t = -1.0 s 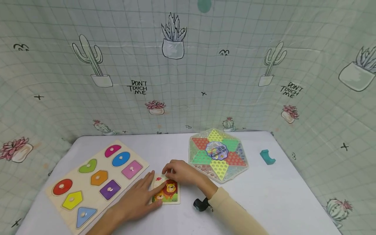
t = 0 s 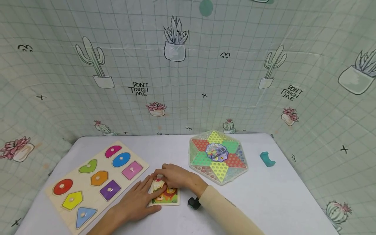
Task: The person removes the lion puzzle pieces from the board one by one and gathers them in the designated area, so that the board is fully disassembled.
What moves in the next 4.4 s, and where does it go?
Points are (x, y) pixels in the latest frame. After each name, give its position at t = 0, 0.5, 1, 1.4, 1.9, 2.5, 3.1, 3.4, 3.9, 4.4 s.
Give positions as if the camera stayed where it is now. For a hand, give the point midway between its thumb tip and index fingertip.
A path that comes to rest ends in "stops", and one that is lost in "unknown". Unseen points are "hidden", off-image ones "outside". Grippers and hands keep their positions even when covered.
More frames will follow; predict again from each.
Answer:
cream jigsaw piece with pink bird: (159, 180) (159, 180) (159, 181) (159, 180) (160, 179) (173, 176) (185, 185) stops
right hand: (160, 177) (159, 178) (159, 179) (160, 179) (160, 178) (173, 171) (186, 180) stops

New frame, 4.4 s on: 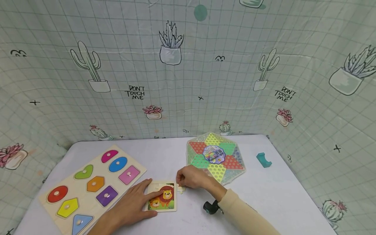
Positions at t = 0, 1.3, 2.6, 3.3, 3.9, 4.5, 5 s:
right hand: (181, 183) (170, 180) (163, 183) (163, 185) (163, 185) (162, 184) (162, 180)

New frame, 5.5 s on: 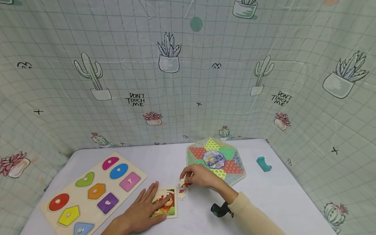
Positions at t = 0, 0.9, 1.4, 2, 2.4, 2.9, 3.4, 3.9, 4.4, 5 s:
cream jigsaw piece with brown mane edge: (184, 183) (190, 193) stops
right hand: (184, 179) (191, 190) (191, 189) (191, 189) (191, 188) (191, 189) (191, 189) (181, 186) (171, 194) (171, 193)

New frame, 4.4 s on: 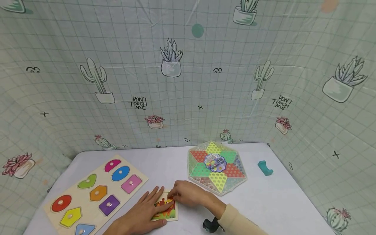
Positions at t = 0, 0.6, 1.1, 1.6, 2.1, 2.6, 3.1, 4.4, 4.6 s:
jigsaw corner piece with mane and foliage: (171, 196) (171, 197) (170, 197) (172, 196) (172, 196) (173, 195) (191, 192) (201, 196) (201, 196)
right hand: (172, 197) (172, 195) (171, 195) (173, 191) (172, 191) (172, 189) (190, 185) (203, 192) (203, 192)

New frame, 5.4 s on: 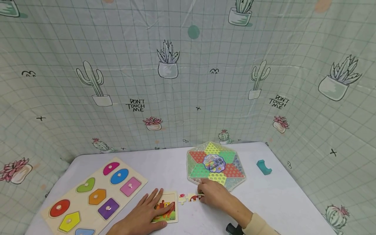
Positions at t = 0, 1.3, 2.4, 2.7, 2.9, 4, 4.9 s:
right hand: (201, 196) (198, 196) (166, 197) (158, 203) stops

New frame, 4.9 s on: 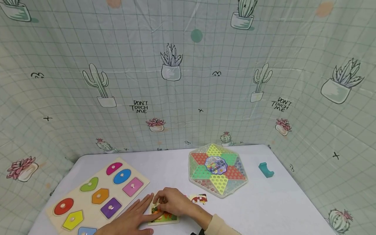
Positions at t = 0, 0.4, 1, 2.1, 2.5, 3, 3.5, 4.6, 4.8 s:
jigsaw edge piece with green bushes: (156, 208) (156, 207) (175, 198) (184, 209) stops
right hand: (158, 204) (158, 204) (175, 193) (188, 207) stops

